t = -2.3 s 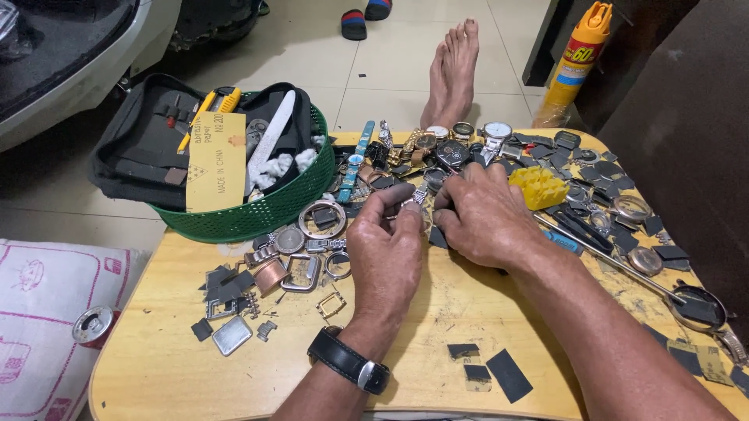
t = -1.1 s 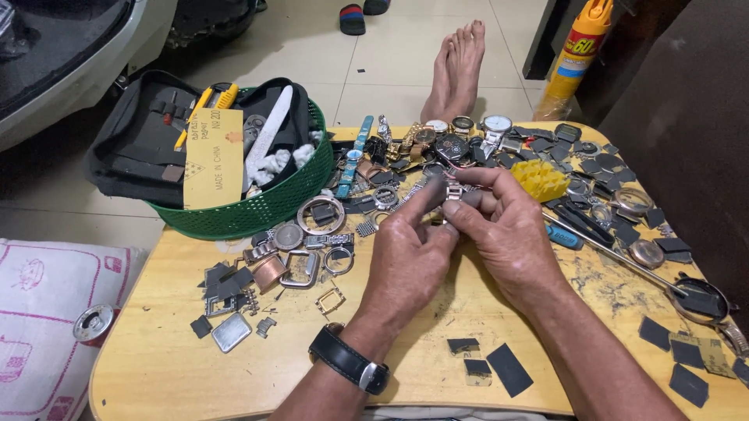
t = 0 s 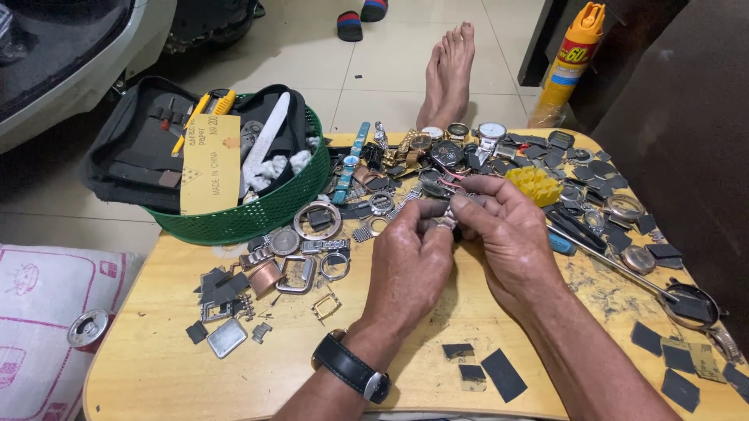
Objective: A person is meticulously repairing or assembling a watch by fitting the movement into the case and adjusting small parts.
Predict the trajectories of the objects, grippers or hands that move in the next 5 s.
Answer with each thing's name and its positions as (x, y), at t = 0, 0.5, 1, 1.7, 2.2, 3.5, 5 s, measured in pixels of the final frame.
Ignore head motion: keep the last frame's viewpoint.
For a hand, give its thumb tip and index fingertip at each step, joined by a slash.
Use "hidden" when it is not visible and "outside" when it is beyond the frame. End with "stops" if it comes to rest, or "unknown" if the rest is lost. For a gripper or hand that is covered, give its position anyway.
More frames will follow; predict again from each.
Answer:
left hand: (437, 237)/(448, 213) (450, 229)/(457, 228) (433, 222)/(444, 232) (434, 221)/(444, 227) (445, 227)/(453, 228) (442, 231)/(454, 237) (451, 230)/(461, 235)

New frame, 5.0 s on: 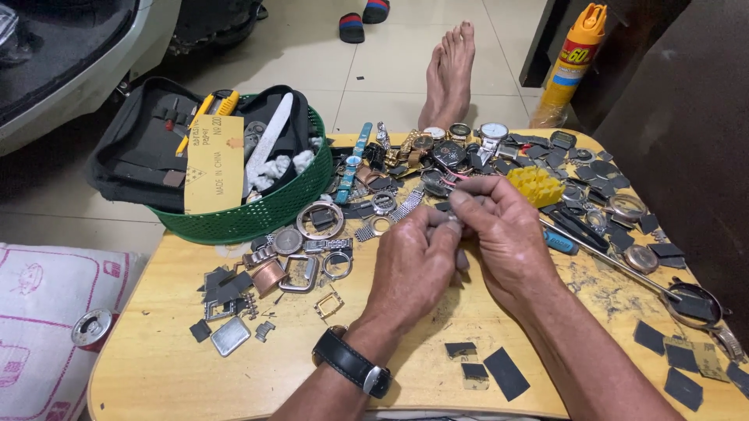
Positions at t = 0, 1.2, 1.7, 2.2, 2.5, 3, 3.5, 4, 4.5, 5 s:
silver metal link watch: (451, 220) (445, 209) (437, 209) (441, 211) (446, 201) (454, 215) (448, 212) (449, 212) (443, 208) (443, 210)
left hand: (451, 228)/(461, 234) (439, 222)/(453, 226) (426, 215)/(440, 219) (429, 218)/(444, 220) (431, 216)/(451, 204) (448, 221)/(457, 222) (444, 223)/(454, 226) (442, 223)/(459, 230) (435, 220)/(451, 228) (434, 221)/(453, 226)
right hand: (456, 192)/(463, 184) (454, 201)/(455, 179) (461, 193)/(470, 185) (448, 200)/(457, 183) (443, 208)/(453, 186) (457, 193)/(465, 182) (445, 203)/(456, 176) (451, 198)/(458, 181) (445, 205)/(455, 179) (446, 207)/(456, 180)

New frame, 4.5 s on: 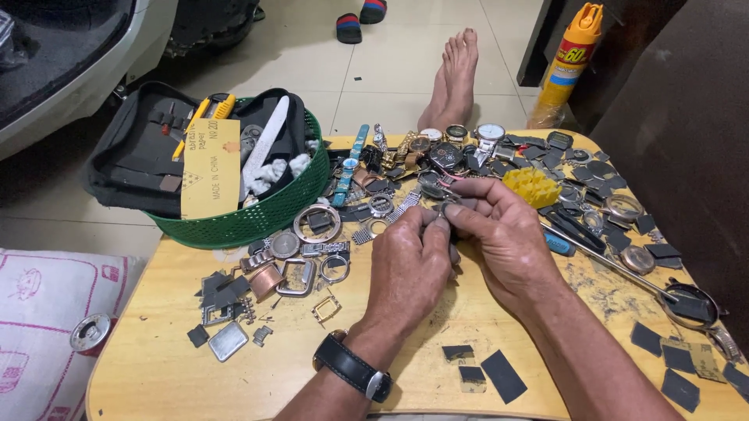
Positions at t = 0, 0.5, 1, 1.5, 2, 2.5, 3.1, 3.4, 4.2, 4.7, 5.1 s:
silver metal link watch: (441, 212) (441, 213) (445, 218) (439, 213) (442, 215) (437, 208) (442, 212) (447, 219) (453, 216) (441, 212) (420, 227)
left hand: (433, 224)/(449, 231) (433, 225)/(452, 229) (443, 229)/(458, 230) (434, 227)/(450, 228) (438, 228)/(452, 231) (425, 220)/(440, 219) (435, 221)/(450, 225) (439, 225)/(451, 231) (442, 225)/(456, 227) (437, 227)/(450, 228) (443, 222)/(443, 227)
right hand: (444, 209)/(453, 183) (444, 210)/(454, 183) (445, 203)/(455, 186) (441, 208)/(454, 183) (448, 202)/(458, 181) (442, 211)/(451, 181) (448, 199)/(459, 185) (448, 200)/(460, 184) (459, 198)/(460, 179) (443, 208)/(452, 181) (456, 203)/(463, 190)

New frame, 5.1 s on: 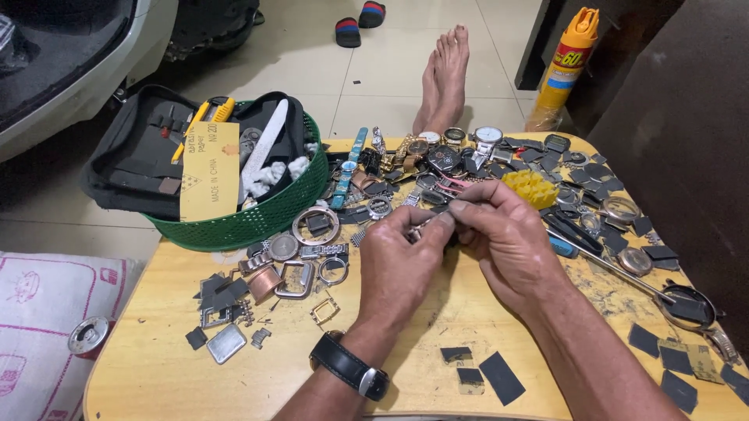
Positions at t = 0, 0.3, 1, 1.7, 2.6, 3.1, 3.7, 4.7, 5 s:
silver metal link watch: (419, 230) (405, 220) (424, 221) (416, 211) (438, 227) (444, 224) (447, 227) (458, 221) (448, 223)
left hand: (442, 225)/(441, 229) (430, 203)/(418, 207) (410, 204)/(408, 204) (405, 207)/(399, 197) (447, 239)/(424, 184) (440, 229)/(420, 188) (444, 232)/(425, 193) (456, 235)/(443, 208) (452, 236)/(450, 214)
right hand: (454, 206)/(461, 193) (445, 224)/(447, 205) (426, 227)/(431, 209) (428, 225)/(437, 211) (440, 207)/(450, 188) (445, 203)/(454, 190) (448, 199)/(460, 191) (473, 193)/(479, 184) (453, 201)/(465, 186)

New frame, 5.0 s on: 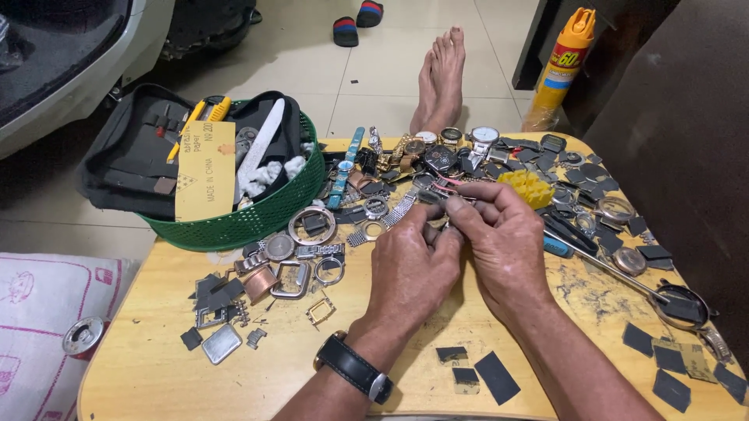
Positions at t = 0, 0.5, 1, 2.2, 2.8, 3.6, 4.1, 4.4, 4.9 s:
silver metal link watch: (445, 222) (452, 218) (443, 204) (446, 216) (438, 214) (444, 220) (453, 222) (445, 221) (442, 216)
left hand: (449, 235)/(447, 213) (443, 228)/(454, 235) (426, 218)/(444, 217) (443, 226)/(447, 197) (434, 226)/(439, 198) (443, 231)/(441, 201) (446, 233)/(447, 205) stops
right hand: (450, 200)/(462, 185) (459, 193)/(462, 184) (440, 207)/(452, 182) (452, 196)/(462, 180) (447, 201)/(451, 183) (450, 204)/(454, 185) (456, 199)/(455, 189) (449, 203)/(451, 191) (447, 206)/(447, 191)

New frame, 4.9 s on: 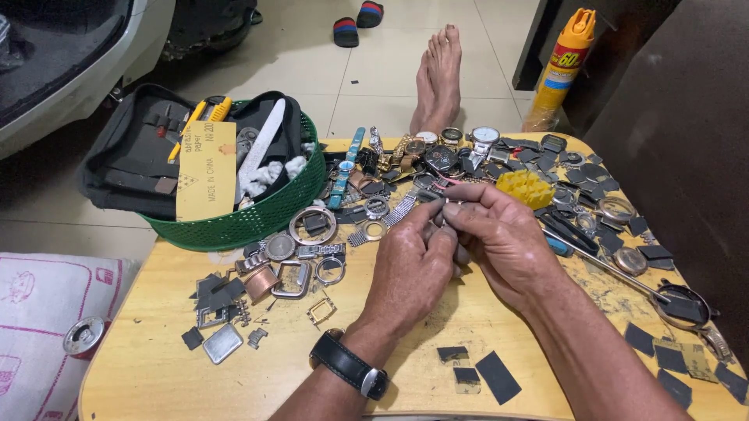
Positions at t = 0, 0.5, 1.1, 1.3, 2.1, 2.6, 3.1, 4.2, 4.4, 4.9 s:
left hand: (441, 233)/(446, 206) (446, 233)/(452, 205) (452, 238)/(451, 204) (445, 233)/(442, 200) (428, 210)/(432, 210) (424, 205)/(429, 204) (425, 211)/(428, 205) (425, 218)/(428, 214) stops
right hand: (447, 206)/(447, 190) (453, 201)/(454, 189) (450, 203)/(456, 190) (441, 208)/(452, 187) (453, 200)/(460, 185) (441, 212)/(447, 203) (441, 211)/(444, 202) (443, 208)/(450, 202) (436, 210)/(443, 203) (435, 213)/(442, 207)

